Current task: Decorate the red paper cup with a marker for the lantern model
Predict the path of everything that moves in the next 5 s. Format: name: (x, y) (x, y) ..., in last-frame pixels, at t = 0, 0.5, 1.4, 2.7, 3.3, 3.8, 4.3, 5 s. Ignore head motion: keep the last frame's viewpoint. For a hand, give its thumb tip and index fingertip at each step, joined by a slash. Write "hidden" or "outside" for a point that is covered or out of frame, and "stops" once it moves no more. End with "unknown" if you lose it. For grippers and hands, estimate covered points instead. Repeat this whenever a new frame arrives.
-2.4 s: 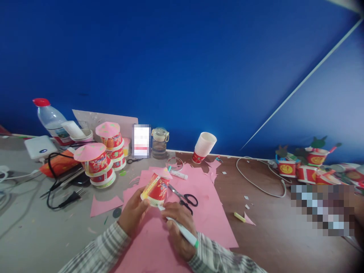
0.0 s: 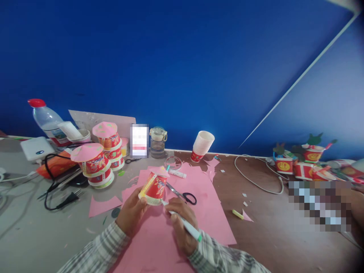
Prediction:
white marker with green end: (184, 222) (181, 226) (183, 224) (180, 226) (178, 226) (180, 224) (182, 222) (186, 212)
right hand: (173, 214)/(164, 212) (169, 218)/(161, 216) (172, 216)/(164, 214) (168, 219)/(160, 215) (168, 217)/(160, 215) (169, 216)/(161, 214) (171, 214)/(163, 213) (177, 209)/(175, 193)

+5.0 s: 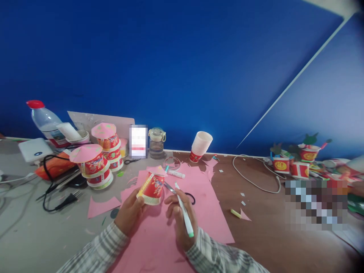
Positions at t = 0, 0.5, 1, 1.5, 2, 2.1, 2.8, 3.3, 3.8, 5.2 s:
white marker with green end: (184, 212) (179, 213) (178, 213) (176, 215) (175, 215) (176, 214) (171, 220) (177, 231) (175, 226) (175, 226)
right hand: (176, 209)/(174, 193) (170, 208)/(166, 197) (169, 209)/(165, 197) (166, 213)/(164, 197) (167, 212)/(165, 198) (166, 212)/(165, 199) (162, 218)/(163, 203) (173, 235)/(161, 214) (167, 225)/(164, 216) (167, 224)/(163, 217)

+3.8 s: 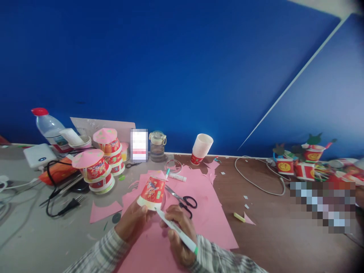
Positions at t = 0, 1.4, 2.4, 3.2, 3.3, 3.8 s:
right hand: (169, 229)/(166, 220) (169, 228)/(165, 221) (174, 226)/(167, 221) (174, 225)/(168, 220) (174, 225)/(167, 221) (178, 224)/(168, 218)

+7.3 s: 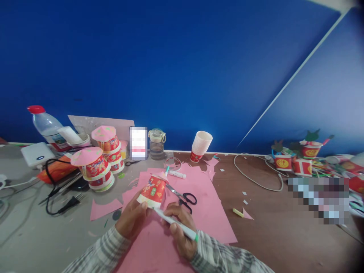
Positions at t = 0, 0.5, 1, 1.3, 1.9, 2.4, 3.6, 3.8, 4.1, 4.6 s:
red paper cup lantern with white rim: (152, 192) (153, 192) (152, 192) (152, 192) (151, 193) (151, 192) (158, 196) (160, 195) (156, 195) (154, 192)
white marker with green end: (176, 224) (180, 220) (181, 218) (178, 222) (178, 222) (182, 218) (173, 223) (172, 222) (172, 224) (181, 220)
left hand: (146, 203)/(149, 186) (146, 202)/(151, 187) (146, 202)/(151, 187) (146, 202)/(150, 187) (145, 203)/(150, 187) (143, 201)/(149, 186) (154, 210)/(158, 192) (155, 209)/(159, 193) (154, 210)/(158, 194) (151, 208)/(155, 191)
right hand: (172, 224)/(163, 218) (176, 218)/(168, 212) (179, 216)/(169, 211) (177, 222)/(165, 216) (178, 220)/(166, 217) (177, 215)/(170, 204) (166, 213)/(161, 210) (166, 215)/(159, 212) (163, 218)/(159, 211) (181, 225)/(167, 209)

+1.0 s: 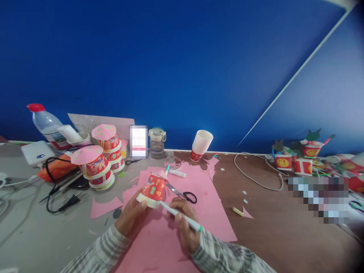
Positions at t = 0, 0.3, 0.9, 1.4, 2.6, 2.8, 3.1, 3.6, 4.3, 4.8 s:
red paper cup lantern with white rim: (152, 191) (152, 191) (151, 192) (151, 191) (158, 195) (160, 194) (156, 194) (154, 191) stops
white marker with green end: (181, 217) (178, 221) (178, 221) (182, 217) (173, 222) (172, 221) (172, 223) (182, 219) (181, 214) (180, 215)
left hand: (146, 201)/(151, 186) (146, 201)/(150, 186) (145, 202)/(150, 186) (143, 200)/(149, 185) (154, 209)/(158, 191) (155, 208)/(159, 192) (154, 209)/(158, 193) (151, 207)/(155, 190) stops
right hand: (179, 215)/(169, 210) (177, 221)/(165, 216) (178, 219)/(166, 216) (177, 214)/(170, 203) (166, 212)/(161, 209) (166, 214)/(159, 211) (163, 217)/(159, 210) (181, 224)/(167, 208) (175, 211)/(169, 202) (174, 212)/(169, 204)

